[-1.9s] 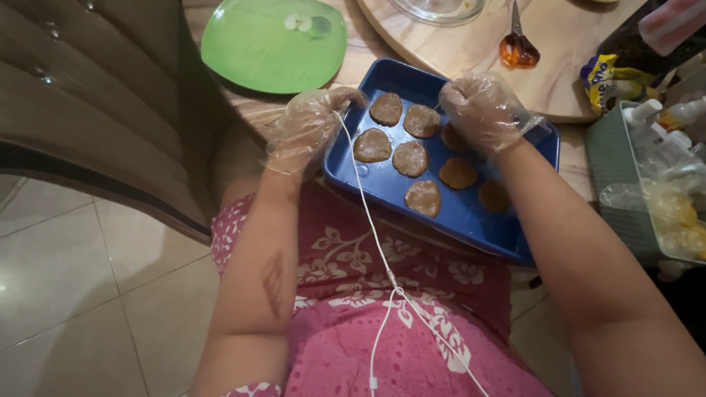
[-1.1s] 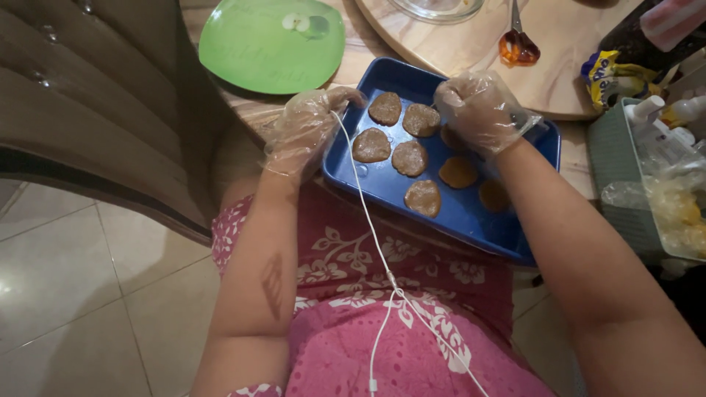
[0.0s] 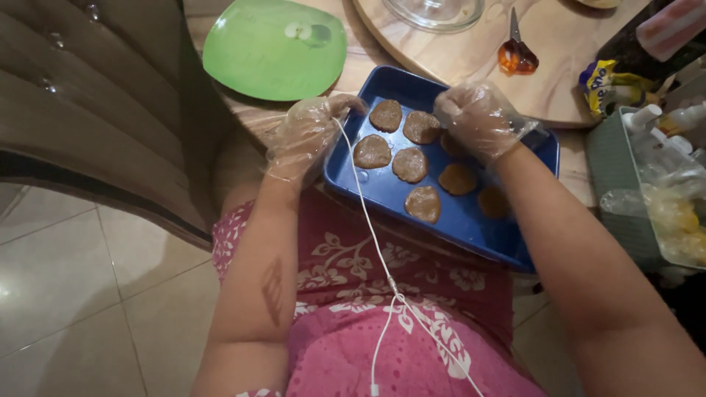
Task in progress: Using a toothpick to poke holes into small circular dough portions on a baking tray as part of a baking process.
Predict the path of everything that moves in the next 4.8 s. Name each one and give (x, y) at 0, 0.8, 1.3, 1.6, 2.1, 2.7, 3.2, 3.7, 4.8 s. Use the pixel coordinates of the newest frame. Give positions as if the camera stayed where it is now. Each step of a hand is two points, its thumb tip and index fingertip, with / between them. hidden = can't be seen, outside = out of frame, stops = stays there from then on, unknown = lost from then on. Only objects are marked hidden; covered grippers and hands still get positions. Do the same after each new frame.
wooden toothpick: (433, 106) (433, 93) (416, 90) (420, 103) (428, 111) stops
left hand: (348, 107)/(365, 102) (344, 103)/(360, 111) (341, 104)/(351, 114) (335, 84)/(351, 99) (348, 95)/(356, 91) (260, 151)/(291, 129) (239, 218)/(248, 233) (234, 69)/(236, 43) (345, 90)/(356, 101)
right hand: (435, 96)/(447, 111) (446, 86)/(445, 101) (433, 75)/(429, 90) (431, 92)/(434, 99) (440, 95)/(441, 102) (445, 99)/(443, 109) (443, 100)/(434, 105) (442, 105)/(442, 113) (431, 96)/(436, 99)

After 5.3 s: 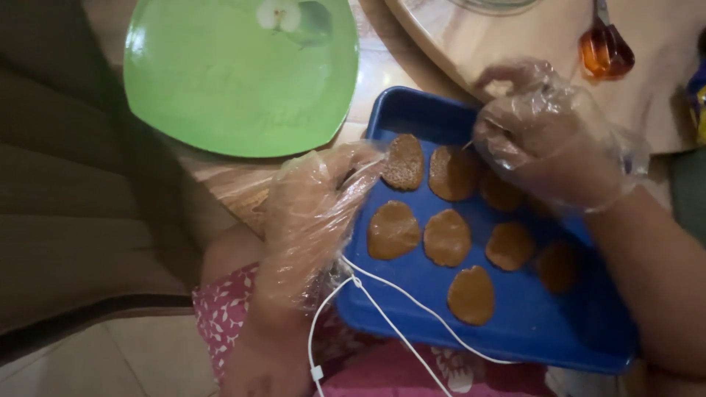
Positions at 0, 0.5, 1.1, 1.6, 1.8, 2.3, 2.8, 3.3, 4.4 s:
wooden toothpick: (468, 144) (465, 143) (463, 145) (460, 146) (458, 149) (459, 150) (460, 142) (454, 143) (447, 146)
right hand: (481, 129)/(485, 138) (476, 127)/(478, 136) (472, 127)/(477, 141) (470, 128)/(475, 136) (469, 126)/(471, 142) (475, 127)/(486, 148) (480, 121)/(483, 139) (468, 124)/(473, 143) (460, 130)/(469, 147)

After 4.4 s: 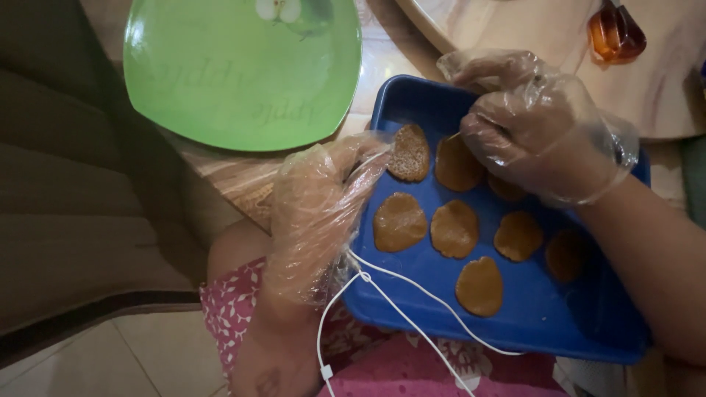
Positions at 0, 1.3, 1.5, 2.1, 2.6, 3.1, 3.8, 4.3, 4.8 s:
wooden toothpick: (455, 136) (451, 142) (450, 143) (461, 136) (461, 130) (465, 128) (468, 132) (469, 125) (463, 129)
right hand: (468, 118)/(477, 136) (459, 130)/(474, 146) (455, 126)/(473, 147) (478, 115)/(483, 131) (478, 114)/(484, 126) (487, 107)/(491, 126) (486, 108)/(486, 135) (490, 105)/(488, 122) (479, 107)/(489, 127)

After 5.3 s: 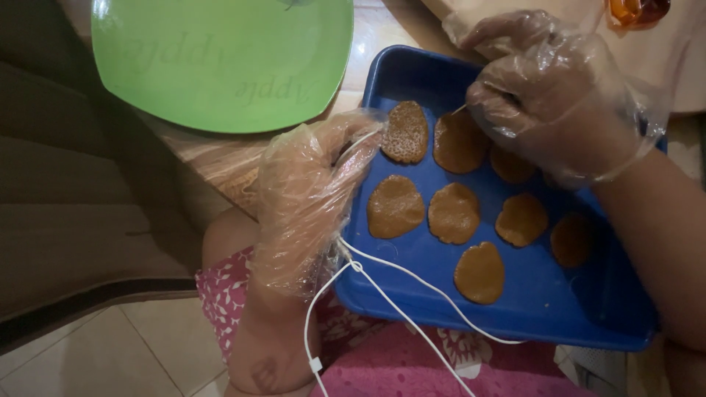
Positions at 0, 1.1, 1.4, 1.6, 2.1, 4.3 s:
wooden toothpick: (459, 109) (450, 127) (453, 132) (449, 141) (448, 148) (602, 108)
right hand: (477, 88)/(484, 101) (460, 103)/(480, 118) (464, 107)/(477, 118) (457, 120)/(472, 124) (458, 125)/(456, 112) (651, 97)/(661, 122)

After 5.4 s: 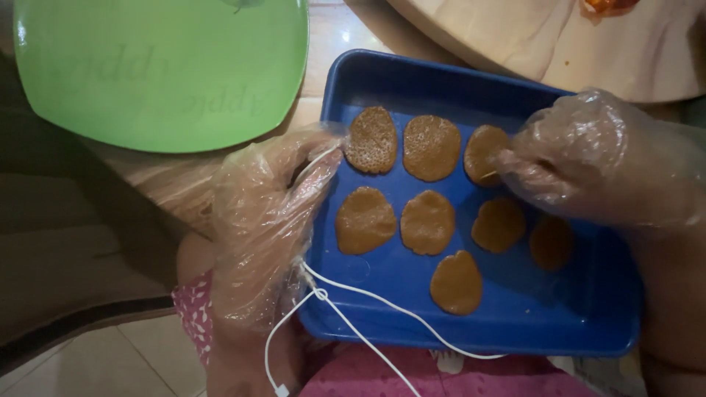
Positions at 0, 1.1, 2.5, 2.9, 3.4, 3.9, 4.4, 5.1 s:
wooden toothpick: (490, 174) (483, 166) (487, 163) (488, 154) (479, 157) (492, 152) (489, 148) (486, 150)
right hand: (504, 160)/(557, 180) (503, 151)/(541, 171) (501, 151)/(546, 171) (523, 132)/(554, 169) (501, 145)/(538, 165) (508, 128)/(552, 158) (502, 136)/(539, 153) (506, 131)/(544, 153)

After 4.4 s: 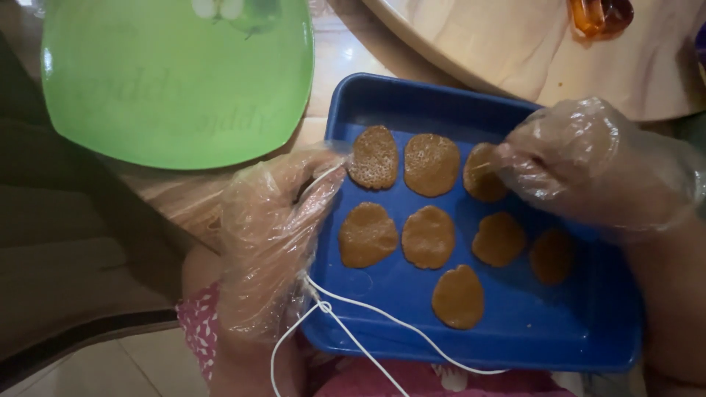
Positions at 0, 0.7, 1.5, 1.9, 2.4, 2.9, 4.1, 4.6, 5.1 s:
wooden toothpick: (487, 164) (485, 166) (486, 154) (487, 152) (488, 149) (491, 154) (486, 171) (487, 182) (487, 184)
right hand: (499, 153)/(535, 170) (503, 149)/(541, 169) (503, 137)/(522, 144) (508, 132)/(541, 165) (504, 133)/(533, 147) (510, 133)/(537, 165) (521, 157)/(555, 180) (523, 168)/(557, 187) (528, 177)/(552, 194)

